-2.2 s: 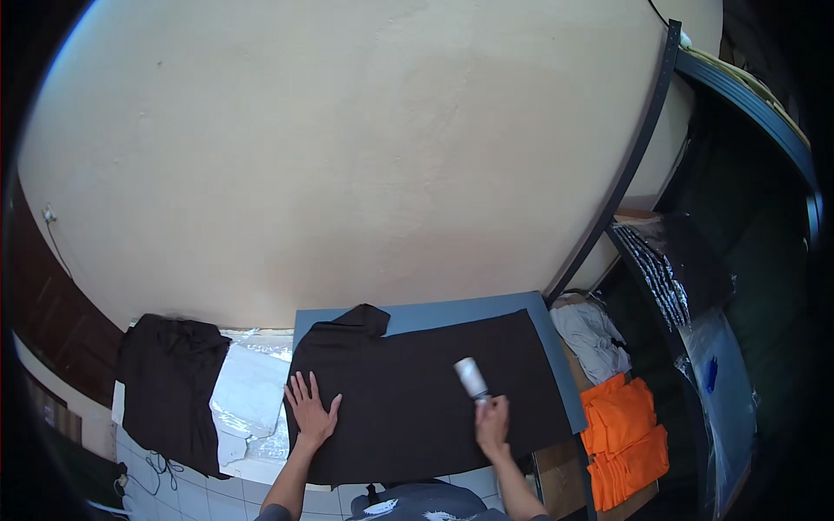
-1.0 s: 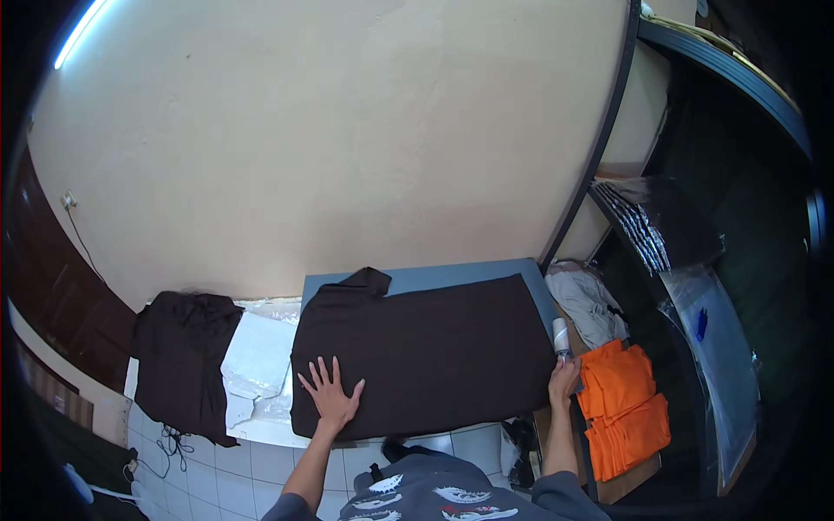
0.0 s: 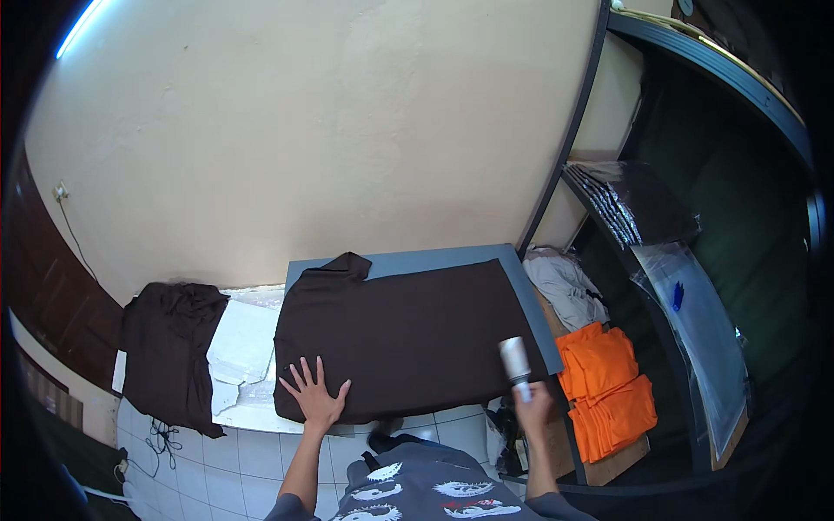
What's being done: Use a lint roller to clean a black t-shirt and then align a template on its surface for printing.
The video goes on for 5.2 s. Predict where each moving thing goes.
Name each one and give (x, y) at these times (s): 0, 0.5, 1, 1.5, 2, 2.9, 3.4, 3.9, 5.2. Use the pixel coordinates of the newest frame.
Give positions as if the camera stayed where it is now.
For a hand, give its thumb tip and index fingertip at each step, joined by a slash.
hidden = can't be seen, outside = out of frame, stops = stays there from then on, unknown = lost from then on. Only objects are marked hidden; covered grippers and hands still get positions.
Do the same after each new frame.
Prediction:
white lint roller: (516, 363) (545, 374) (500, 330) (486, 297) (478, 271) (520, 361) (467, 361) (534, 359) (425, 370)
left hand: (348, 384)/(318, 359) (350, 384)/(319, 358) (363, 357)/(338, 325) (360, 324)/(338, 295) (358, 298)/(335, 273) (341, 366)/(301, 341) (387, 381)/(351, 348) unknown
right hand: (516, 392)/(523, 393) (546, 397)/(549, 402) (515, 354)/(524, 334) (500, 319)/(504, 301) (488, 293)/(495, 279) (520, 386)/(525, 392) (472, 388)/(479, 393) (533, 379)/(533, 392) (436, 394)/(450, 399)

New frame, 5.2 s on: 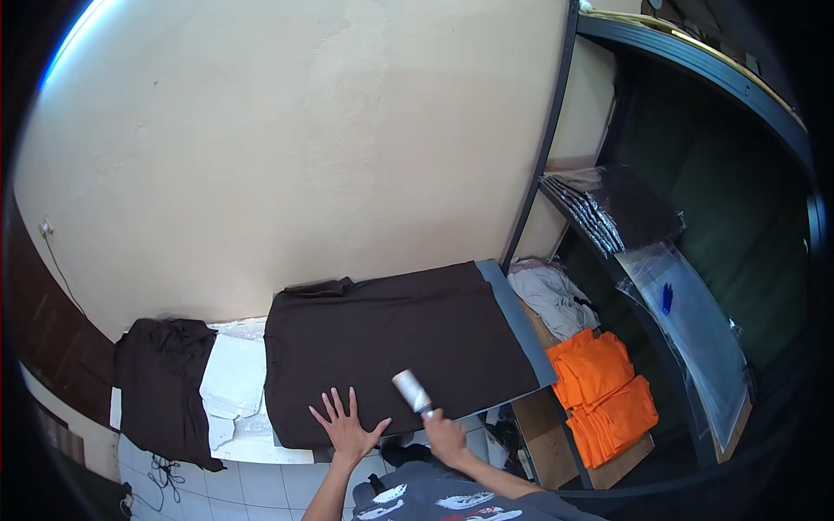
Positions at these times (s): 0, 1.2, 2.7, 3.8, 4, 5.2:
white lint roller: (414, 395) (565, 334) stops
black t-shirt: (394, 354) (394, 354) (429, 347) (431, 350) (431, 350) (435, 345)
right hand: (428, 417)/(442, 419) (569, 352)/(575, 360) (455, 424)/(458, 406) (409, 445)/(419, 412) (410, 445)/(418, 413) (491, 397)/(489, 378)

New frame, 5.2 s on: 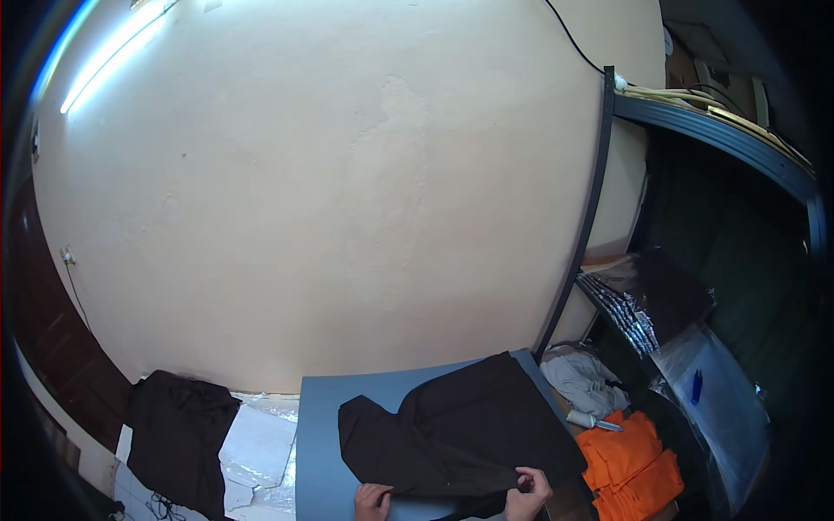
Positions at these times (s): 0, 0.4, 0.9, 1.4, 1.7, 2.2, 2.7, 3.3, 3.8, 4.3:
black t-shirt: (467, 436) (485, 433) (474, 451) (469, 451) (473, 439) (482, 465) (463, 405) (461, 482) (433, 456) (422, 473)
left hand: (388, 495)/(390, 489) (380, 460)/(375, 456) (369, 484)/(357, 481) (339, 479)/(334, 472) (319, 460)/(312, 452) (323, 466)/(321, 465) (286, 347)/(285, 358) (255, 515)/(251, 501) (298, 396)/(284, 393) (390, 502)/(358, 477)
right hand: (520, 488)/(519, 472) (535, 469)/(543, 456) (531, 471)/(538, 464) (549, 463)/(545, 454) (600, 429)/(611, 434) (596, 460)/(599, 453) (623, 310)/(624, 310) (656, 450)/(661, 439) (536, 352)/(541, 342) (463, 489)/(472, 462)

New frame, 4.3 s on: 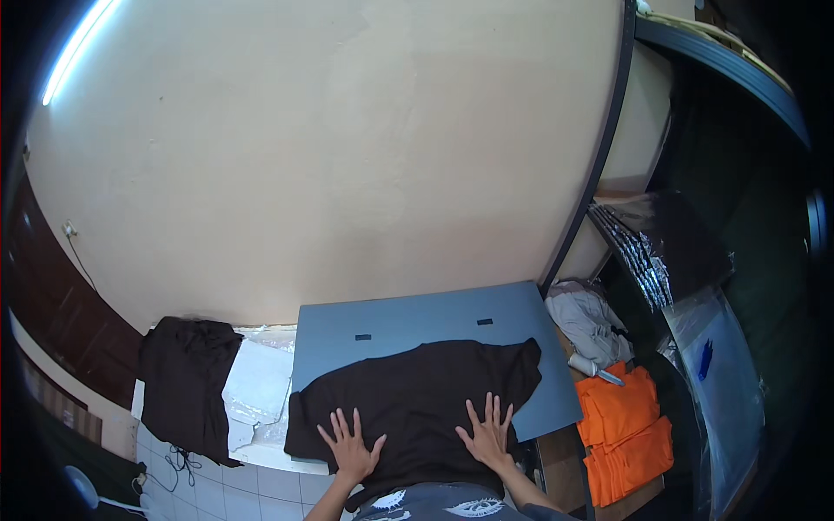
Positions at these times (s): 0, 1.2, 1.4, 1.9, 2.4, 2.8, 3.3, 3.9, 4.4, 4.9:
white lint roller: (592, 370) (592, 370) (592, 370) (592, 370) (592, 370) (592, 370) (592, 370) (592, 370) (589, 365) (584, 349)
black t-shirt: (417, 410) (432, 393) (437, 393) (433, 390) stops
left hand: (384, 439)/(353, 412) (390, 406)/(365, 389) (438, 392)/(422, 372) (480, 397)/(460, 364) (495, 399)/(464, 362) (492, 386)/(469, 360) (485, 374)/(472, 339) unknown
right hand: (457, 430)/(469, 401) (511, 373)/(519, 361) (523, 368)/(534, 358) (528, 372)/(539, 364) (529, 385)/(535, 378) (539, 375)/(549, 370) (490, 360)/(498, 340) unknown

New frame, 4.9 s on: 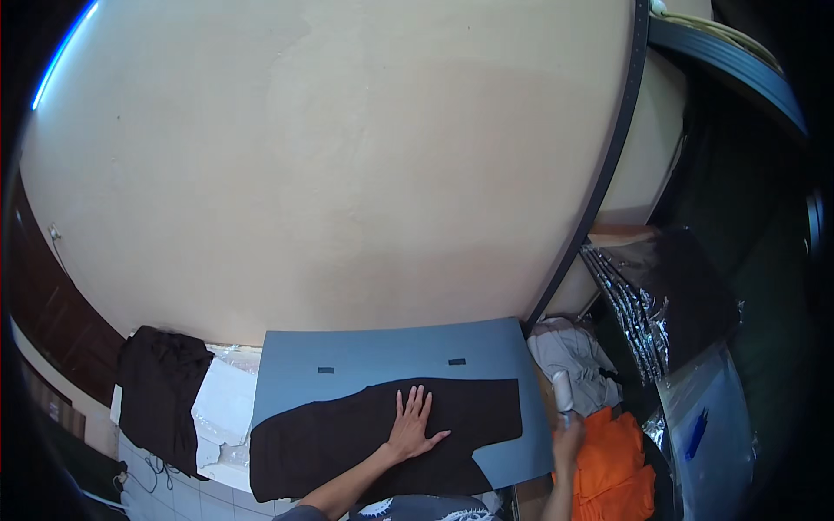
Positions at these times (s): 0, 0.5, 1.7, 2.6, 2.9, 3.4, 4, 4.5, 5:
white lint roller: (564, 396) (458, 432) (492, 385) (519, 422) (483, 399) (502, 389) (433, 390) (528, 383) (422, 449)
left hand: (448, 433)/(430, 395) (443, 433)/(427, 403) (437, 409)/(424, 381) (437, 411)/(425, 383) (425, 406)/(417, 383) (428, 407)/(421, 385) (426, 409)/(419, 383) (423, 404)/(419, 382) (379, 477)/(350, 448)
right hand: (560, 420)/(563, 418) (462, 456)/(468, 452) (487, 408)/(494, 410) (508, 445)/(517, 445) (475, 426)/(486, 426) (495, 413)/(504, 412) (432, 412)/(441, 412) (520, 401)/(528, 403) (428, 470)/(439, 444)

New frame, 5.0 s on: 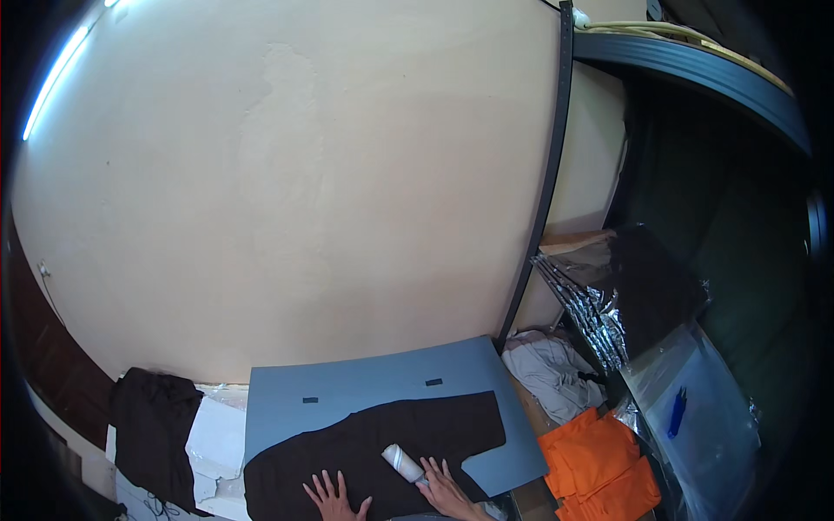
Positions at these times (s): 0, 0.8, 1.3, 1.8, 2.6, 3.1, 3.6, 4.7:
white lint roller: (407, 466) (475, 391) (324, 478) (344, 409) (332, 413) (329, 437) (319, 490) (491, 447)
black t-shirt: (375, 461) (429, 431) (419, 436) (419, 436) (419, 436) (419, 436) (419, 436) (402, 450)
left hand: (369, 498)/(338, 472) (415, 432)/(389, 410) (311, 479)/(281, 452) (316, 497)/(270, 459) (319, 507)/(269, 466) (317, 511)/(268, 466) (316, 512)/(266, 465) (356, 450)/(337, 418)
right hand: (418, 487)/(424, 462) (477, 411)/(485, 393) (349, 489)/(351, 479) (360, 422)/(366, 420) (342, 432)/(350, 432) (340, 456)/(350, 456) (337, 506)/(343, 505) (479, 465)/(496, 465)

